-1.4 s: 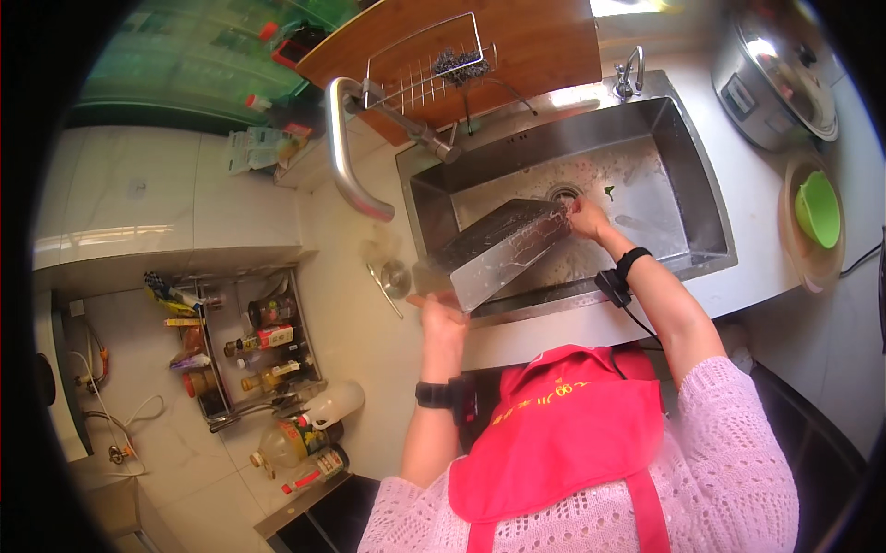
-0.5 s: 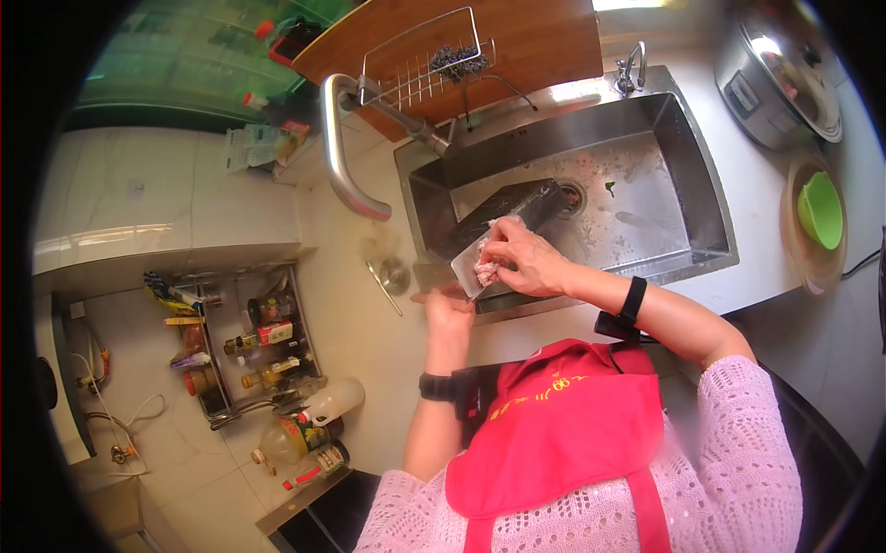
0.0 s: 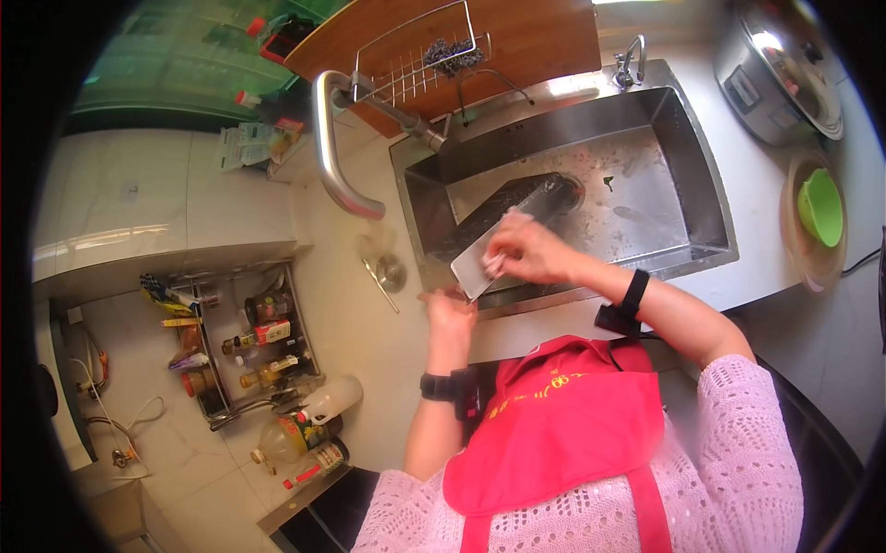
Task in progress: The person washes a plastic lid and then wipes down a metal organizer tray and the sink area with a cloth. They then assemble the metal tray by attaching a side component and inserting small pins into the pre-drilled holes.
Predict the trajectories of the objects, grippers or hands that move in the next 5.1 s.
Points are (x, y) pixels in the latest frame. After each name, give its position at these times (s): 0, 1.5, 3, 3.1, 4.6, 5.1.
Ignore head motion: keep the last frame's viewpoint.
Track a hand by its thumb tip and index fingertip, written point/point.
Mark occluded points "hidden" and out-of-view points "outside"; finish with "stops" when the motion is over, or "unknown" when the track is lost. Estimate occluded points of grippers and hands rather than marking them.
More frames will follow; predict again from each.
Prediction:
slotted steel tray with brown handles: (496, 232) (494, 241) (481, 247) (481, 246) (575, 179) (552, 198)
pink and white cloth: (501, 246) (567, 182) (556, 191) (556, 190) (699, 221) (672, 211)
left hand: (436, 285)/(450, 278) (433, 290)/(440, 282) (426, 291)/(435, 289) (425, 291)/(434, 290) (449, 234)/(486, 221) (438, 245)/(464, 221)
right hand: (505, 260)/(498, 252) (562, 173)/(571, 171) (553, 198)/(551, 195) (551, 196)/(551, 194) (693, 180)/(684, 164) (668, 172)/(665, 191)

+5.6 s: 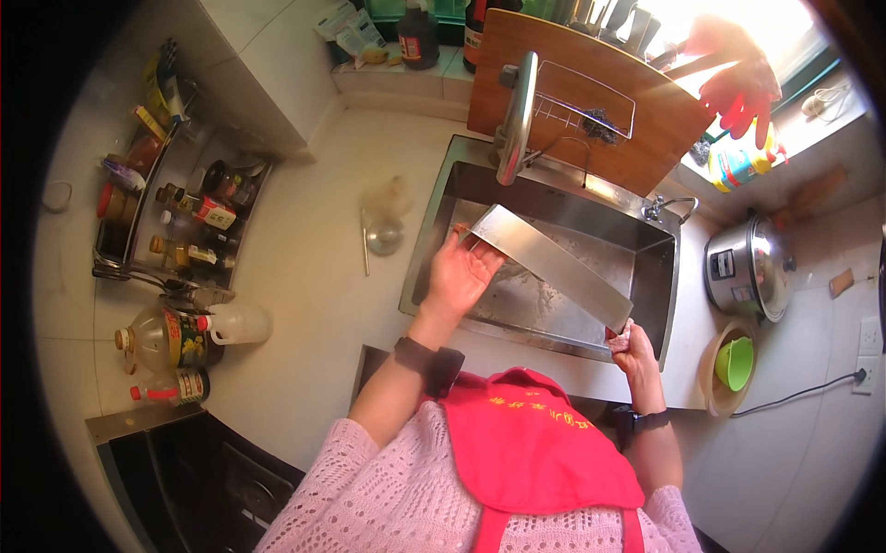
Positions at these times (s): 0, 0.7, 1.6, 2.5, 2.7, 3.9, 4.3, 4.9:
slotted steel tray with brown handles: (554, 268) (531, 248) (534, 280) (521, 288) (515, 284) (508, 279) (503, 280) (514, 273)
pink and white cloth: (620, 337) (601, 315) (501, 307) (534, 342) (499, 336) (497, 334) (510, 340) (609, 340)
left hand: (452, 226)/(475, 215) (548, 262)/(558, 254) (488, 285)/(496, 286) (472, 297)/(483, 303) (467, 300)/(479, 304) (470, 293)/(477, 295) (467, 291)/(470, 290) (460, 269)/(475, 268)
right hand: (621, 316)/(621, 311) (615, 298)/(613, 294) (509, 323)/(507, 308) (482, 335)/(485, 328) (513, 344)/(517, 339) (503, 344)/(502, 337) (524, 353)/(520, 341) (624, 335)/(626, 333)

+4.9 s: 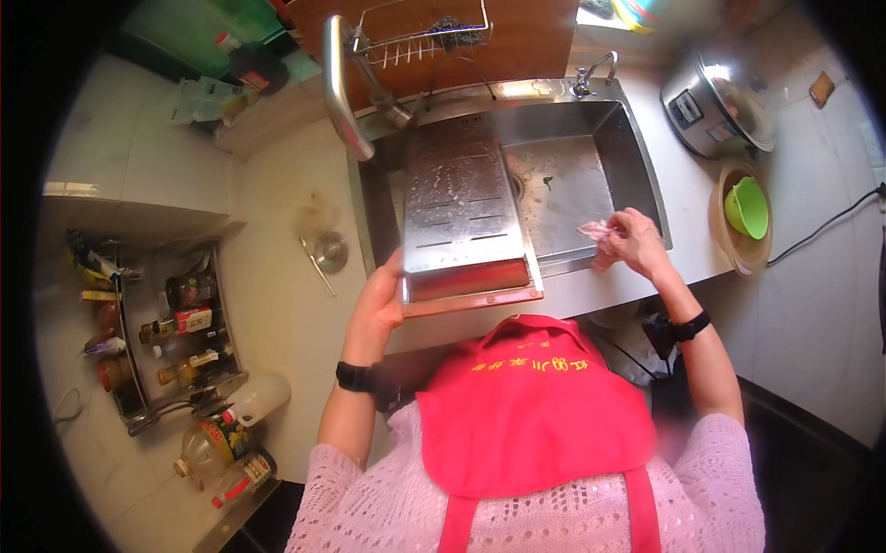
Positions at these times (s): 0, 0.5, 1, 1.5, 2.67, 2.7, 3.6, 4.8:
slotted steel tray with brown handles: (464, 221) (471, 217) (445, 224) (473, 198) (482, 200) (479, 200) (490, 202) (466, 219)
pink and white cloth: (599, 241) (587, 231) (448, 253) (476, 220) (500, 243) (504, 243) (487, 237) (667, 240)
left hand: (409, 246)/(424, 237) (416, 221)/(424, 222) (423, 218)/(453, 226) (424, 213)/(451, 205) (439, 214)/(465, 216) (438, 214)/(463, 217) (436, 217)/(449, 221) (404, 225)/(424, 225)
right hand: (612, 229)/(615, 226) (607, 227)/(603, 227) (442, 277)/(434, 254) (485, 269)/(470, 262) (524, 282)/(494, 268) (530, 282)/(500, 268) (480, 273)/(464, 265) (686, 232)/(682, 224)

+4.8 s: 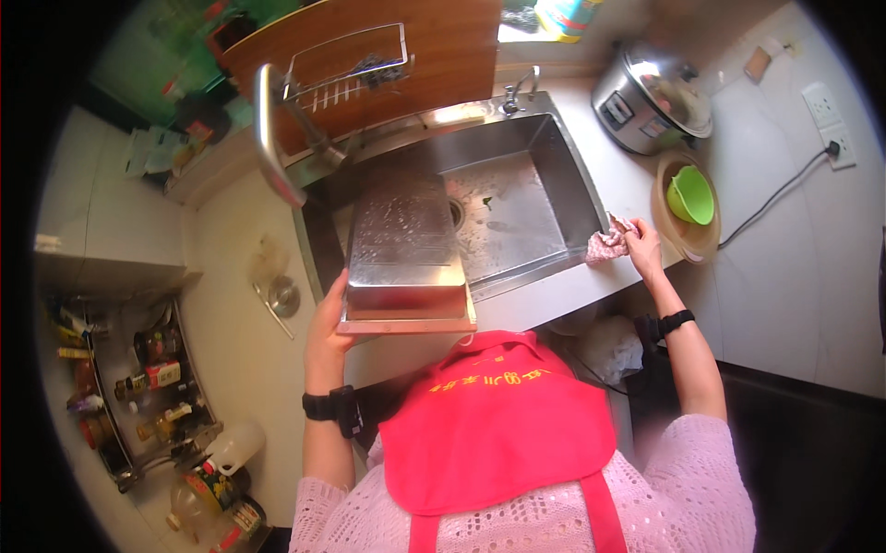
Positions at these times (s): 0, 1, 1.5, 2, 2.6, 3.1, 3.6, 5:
slotted steel tray with brown handles: (406, 252) (447, 242) (468, 226) (471, 208) (461, 209) (480, 215) (480, 210) (494, 208)
left hand: (347, 265)/(366, 263) (378, 260)/(403, 257) (404, 294)/(417, 271) (395, 307)/(407, 292) (383, 318)/(386, 289) (396, 340)/(393, 284) (421, 399)/(416, 324) (405, 218)/(425, 200)
right hand: (629, 230)/(623, 224) (483, 219)/(461, 231) (505, 218)/(483, 216) (532, 202)/(511, 191) (533, 200)/(508, 204) (530, 216)/(509, 213) (511, 219)/(490, 219) (562, 166)/(532, 153)

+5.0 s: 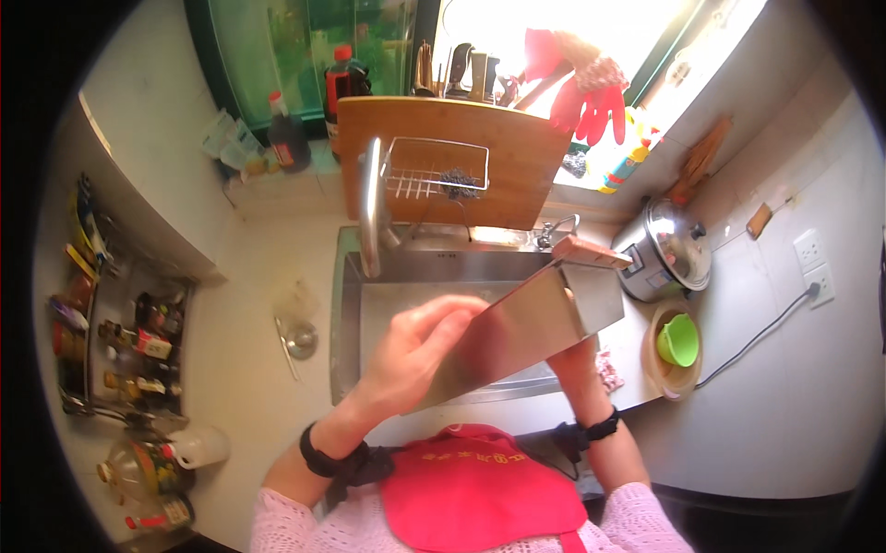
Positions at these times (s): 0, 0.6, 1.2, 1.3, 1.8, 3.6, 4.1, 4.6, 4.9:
slotted steel tray with brown handles: (519, 325) (518, 370) (521, 366) (532, 340) (516, 316) (565, 363) (510, 321) (515, 344) (431, 378)
left hand: (467, 315)/(480, 306) (579, 338)/(593, 306) (572, 335)/(579, 314) (539, 306)/(545, 283) (413, 242)/(427, 242) (482, 312)/(496, 268) (360, 297)/(379, 233) (450, 319)/(465, 314) (494, 358)/(513, 345)
right hand: (576, 302)/(554, 285) (575, 294)/(555, 293) (576, 307)/(571, 305) (583, 302)/(565, 288) (614, 288)/(597, 279) (520, 329)/(520, 325) (621, 288)/(600, 265) (597, 305)/(571, 291) (543, 352)/(537, 322)

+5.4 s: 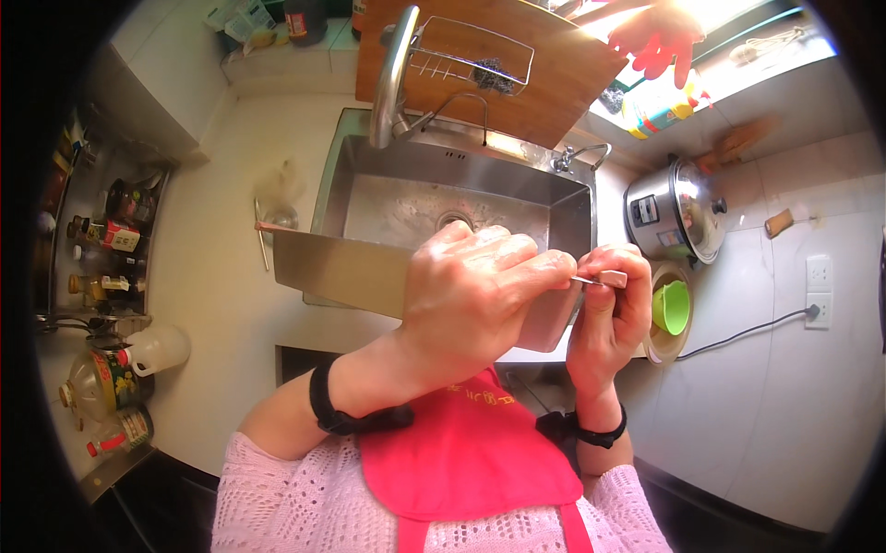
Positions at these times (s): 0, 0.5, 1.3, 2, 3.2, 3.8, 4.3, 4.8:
slotted steel tray with brown handles: (422, 283) (415, 283) (407, 278) (412, 291) (420, 290) (455, 281) (441, 278) (444, 274)
left hand: (530, 272)/(555, 270) (545, 272)/(569, 263) (551, 263)/(561, 258) (535, 255)/(548, 252) (519, 233)/(525, 230) (516, 218)/(520, 218) (532, 204)/(550, 199) (542, 206)/(547, 201)
right hand: (591, 272)/(596, 262) (625, 276)/(624, 263) (637, 261)/(624, 241) (618, 251)/(607, 238) (583, 232)/(578, 206) (579, 225)/(560, 213) (589, 218)/(564, 217) (582, 215)/(562, 208)

